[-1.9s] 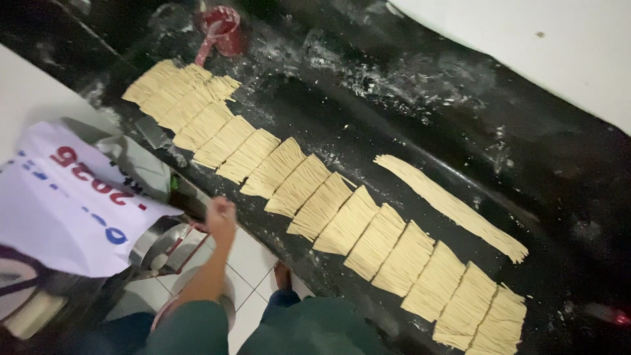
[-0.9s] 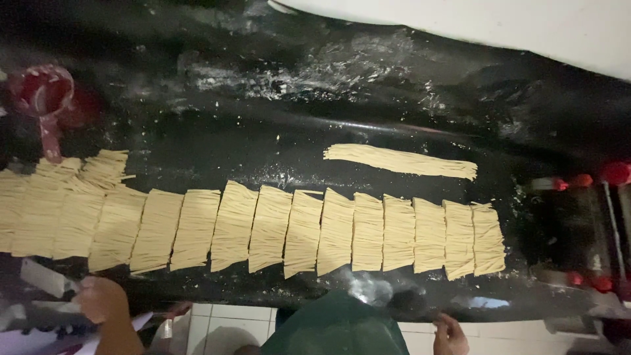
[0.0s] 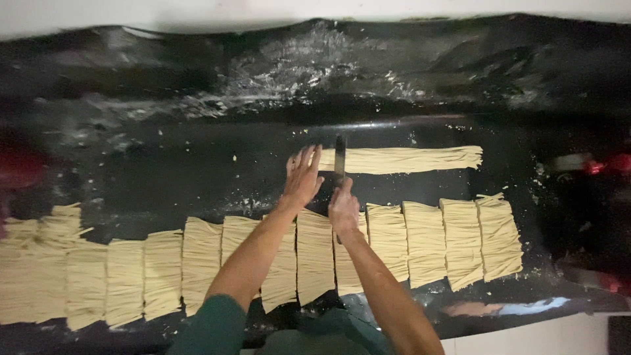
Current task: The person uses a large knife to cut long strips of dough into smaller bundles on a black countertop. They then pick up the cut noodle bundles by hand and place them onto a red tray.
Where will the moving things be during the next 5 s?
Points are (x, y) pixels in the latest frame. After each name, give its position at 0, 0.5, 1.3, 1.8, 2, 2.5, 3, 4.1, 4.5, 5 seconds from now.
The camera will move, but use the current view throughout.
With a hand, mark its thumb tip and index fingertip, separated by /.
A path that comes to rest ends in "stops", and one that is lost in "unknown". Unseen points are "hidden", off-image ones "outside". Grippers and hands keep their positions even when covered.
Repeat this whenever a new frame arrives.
metal cleaver knife: (340, 161) (335, 159) (334, 193) (372, 162) (369, 159) (366, 155) (372, 192) (402, 179) (444, 168) (441, 156)
left hand: (320, 180)/(315, 152) (330, 168)/(326, 156) (322, 162)/(320, 149) (356, 177)/(359, 145) (358, 174)/(358, 148) (357, 168)/(363, 150) (368, 161)/(369, 136) (392, 163)/(393, 145) (424, 173)/(428, 141) (426, 173)/(425, 144)
right hand: (340, 192)/(342, 188) (333, 188)/(341, 178) (330, 231)/(337, 214) (370, 193)/(373, 184) (368, 189)/(371, 182) (364, 190)/(372, 174) (376, 229)/(379, 213) (399, 212)/(408, 196) (442, 202)/(448, 189) (444, 188)/(445, 182)

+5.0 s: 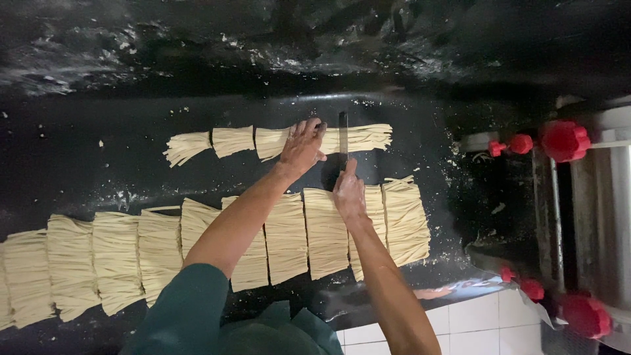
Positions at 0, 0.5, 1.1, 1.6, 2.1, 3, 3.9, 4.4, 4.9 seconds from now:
metal cleaver knife: (343, 139) (346, 143) (345, 141) (344, 137) (344, 137) (337, 169) (447, 242) outside outside
left hand: (326, 158)/(324, 125) (318, 157)/(325, 126) (313, 158)/(322, 125) (311, 120)/(319, 110) (332, 158)/(335, 126) (334, 134)/(331, 120) (203, 321)/(204, 314) outside outside
right hand: (342, 176)/(344, 169) (344, 179)/(346, 171) (346, 176)/(349, 166) (346, 173)/(349, 162) (344, 173)/(347, 163) (341, 208)/(348, 192) (432, 260)/(448, 240) (230, 332)/(206, 309) (211, 350)/(213, 327)

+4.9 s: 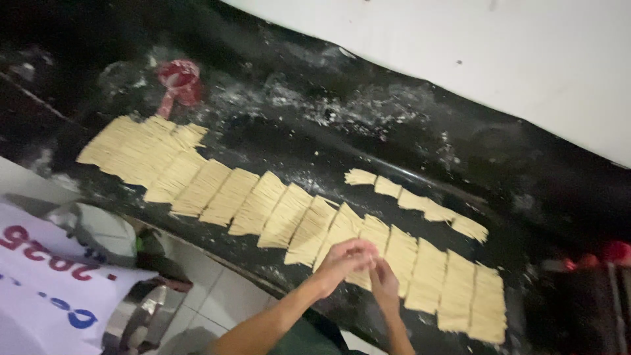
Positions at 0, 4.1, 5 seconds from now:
left hand: (362, 254)/(366, 250) (335, 280)/(336, 284) (434, 303)/(440, 304)

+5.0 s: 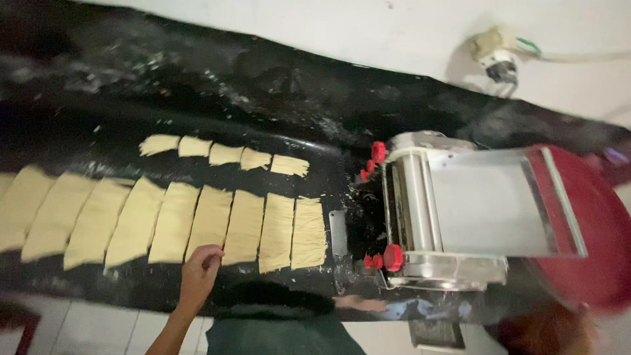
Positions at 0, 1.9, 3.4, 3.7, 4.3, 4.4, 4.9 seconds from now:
round red tray: (574, 229) (371, 276) (45, 226) (60, 224) (74, 233) (74, 233) (86, 229)
left hand: (218, 258)/(224, 257) (129, 272)/(175, 247) outside outside outside outside outside
right hand: (611, 293)/(585, 299) outside (309, 241)/(307, 217) (313, 259)/(304, 212) (317, 264)/(309, 216) (301, 254)/(302, 221) (311, 257)/(309, 226)

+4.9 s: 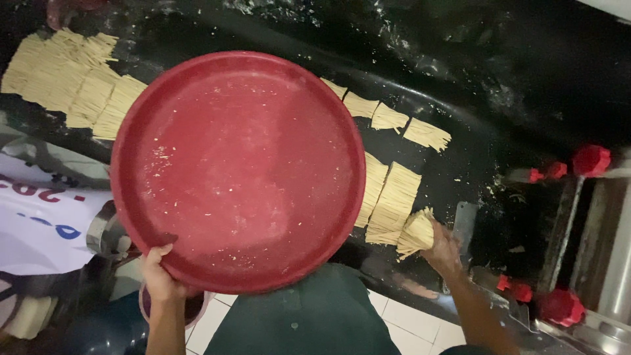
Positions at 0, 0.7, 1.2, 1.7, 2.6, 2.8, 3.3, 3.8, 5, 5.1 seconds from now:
round red tray: (238, 173) (248, 173) (238, 164) (246, 160) (288, 155) (298, 157) (307, 154) (305, 148) (297, 156) (299, 154)
wide bundle of cut noodles: (416, 234) (414, 239) (424, 234) (435, 227) (280, 210) (285, 222) (291, 224) (296, 221) (278, 228) (280, 225)
left hand: (169, 252)/(162, 233) (175, 242)/(168, 225) (172, 237)/(164, 217) (192, 209)/(186, 203) (210, 186)/(222, 193) (214, 190)/(227, 197) (215, 184)/(227, 191) (208, 183)/(223, 191) (204, 190)/(219, 198) (201, 186)/(217, 194)
right hand: (420, 250)/(428, 218) (418, 256)/(431, 224) (424, 249)/(432, 229) (433, 254)/(435, 226) (277, 230)/(288, 182) (279, 237)/(297, 196) (291, 225)/(304, 197) (308, 202)/(320, 186) (298, 169)/(292, 155) (315, 169)/(310, 160)

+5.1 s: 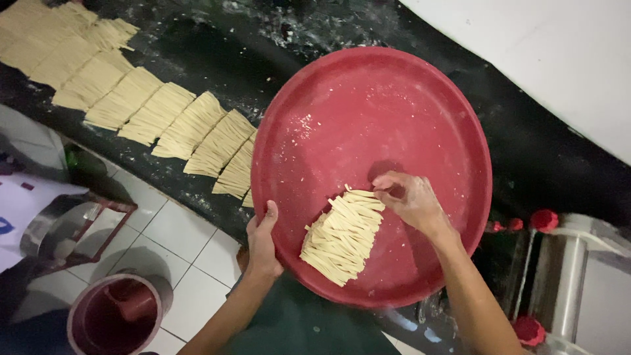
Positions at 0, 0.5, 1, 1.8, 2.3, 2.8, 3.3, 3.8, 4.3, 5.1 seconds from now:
round red tray: (371, 177) (368, 176) (372, 177) (379, 176) (287, 133) (280, 146) (268, 148) (270, 151) (278, 151) (281, 155)
wide bundle of cut noodles: (342, 238) (338, 237) (340, 238) (347, 234) (284, 205) (284, 216) (274, 221) (276, 221) (280, 221) (282, 223)
small bunch of loose noodle strands: (401, 268) (401, 268) (401, 268) (401, 268) (401, 268) (404, 256) (400, 252) (407, 264) (405, 264) (402, 267)
left hand: (277, 191)/(275, 201) (278, 189)/(276, 201) (283, 190)/(285, 202) (286, 191)/(291, 196) (211, 196)/(215, 180) (214, 215)/(213, 196) (197, 224)/(197, 209) (205, 224)/(204, 209) (209, 219)/(206, 200) (211, 217)/(211, 199)
right hand: (375, 193)/(371, 184) (349, 228)/(355, 197) (328, 234)/(333, 196) (361, 211)/(378, 172) (406, 272)/(416, 257) (399, 268)/(403, 265) (407, 258)/(406, 256) (404, 273)/(416, 263) (398, 279)/(412, 276) (398, 278)/(402, 279)

